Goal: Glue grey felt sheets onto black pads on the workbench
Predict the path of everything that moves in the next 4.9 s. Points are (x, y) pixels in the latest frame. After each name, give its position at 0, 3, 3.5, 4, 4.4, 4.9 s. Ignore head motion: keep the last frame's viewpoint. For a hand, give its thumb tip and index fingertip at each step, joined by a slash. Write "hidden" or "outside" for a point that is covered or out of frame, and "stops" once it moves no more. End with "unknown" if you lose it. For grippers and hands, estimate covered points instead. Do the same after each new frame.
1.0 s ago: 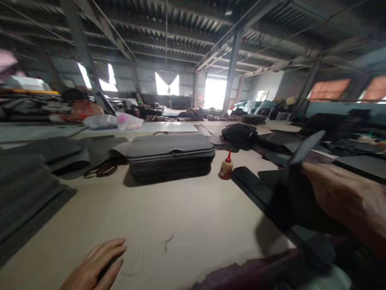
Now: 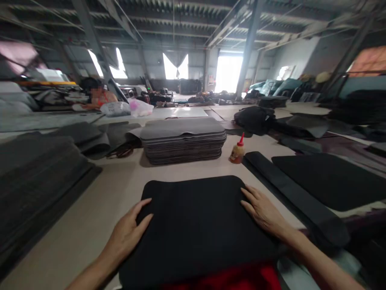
black rounded rectangular pad: (199, 224) (201, 199) stops
glue bottle with red nozzle: (238, 152) (186, 193) (174, 200) (174, 203) (171, 208) (164, 215)
left hand: (150, 212)/(150, 201) (223, 231)/(217, 224) (221, 229)/(217, 224) (220, 231)/(221, 226) stops
right hand: (242, 201)/(241, 189) (189, 193)/(191, 181) (178, 200)/(184, 190) (176, 202)/(178, 191) (173, 205)/(175, 198) (166, 212)/(167, 205)

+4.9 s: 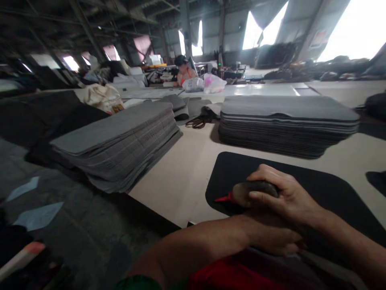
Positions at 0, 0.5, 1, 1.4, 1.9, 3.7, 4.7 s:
glue bottle with red nozzle: (249, 193) (246, 194) (244, 189) (242, 175) (244, 149) (352, 165) outside
left hand: (304, 247)/(300, 243) (305, 246)/(299, 242) (302, 244)/(298, 244) (304, 245)/(300, 243) (305, 248)/(297, 241) (299, 243)/(292, 239) (298, 239)/(294, 238)
right hand: (250, 191)/(249, 185) (247, 194)/(246, 187) (244, 188)/(244, 181) (241, 174)/(240, 170) (242, 148)/(243, 144) (345, 160)/(345, 156) outside

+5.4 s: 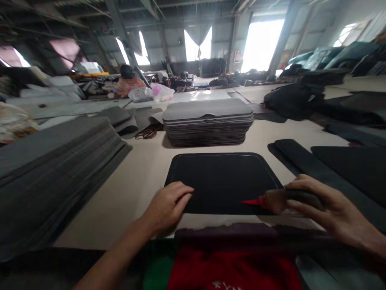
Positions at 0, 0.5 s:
glue bottle with red nozzle: (283, 201) (217, 194)
left hand: (189, 195)/(194, 194) (157, 198)/(160, 198)
right hand: (288, 201)/(286, 193) (219, 194)/(218, 189)

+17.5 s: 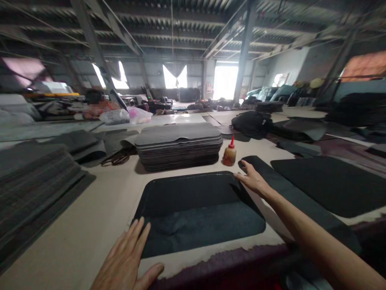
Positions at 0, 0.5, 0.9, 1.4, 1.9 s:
glue bottle with red nozzle: (229, 155) (224, 166) (218, 179) (207, 201) (163, 224)
left hand: (156, 262)/(150, 225) (155, 262)/(150, 225) (158, 263)/(149, 225) (147, 252)/(120, 221) (146, 251)/(120, 221)

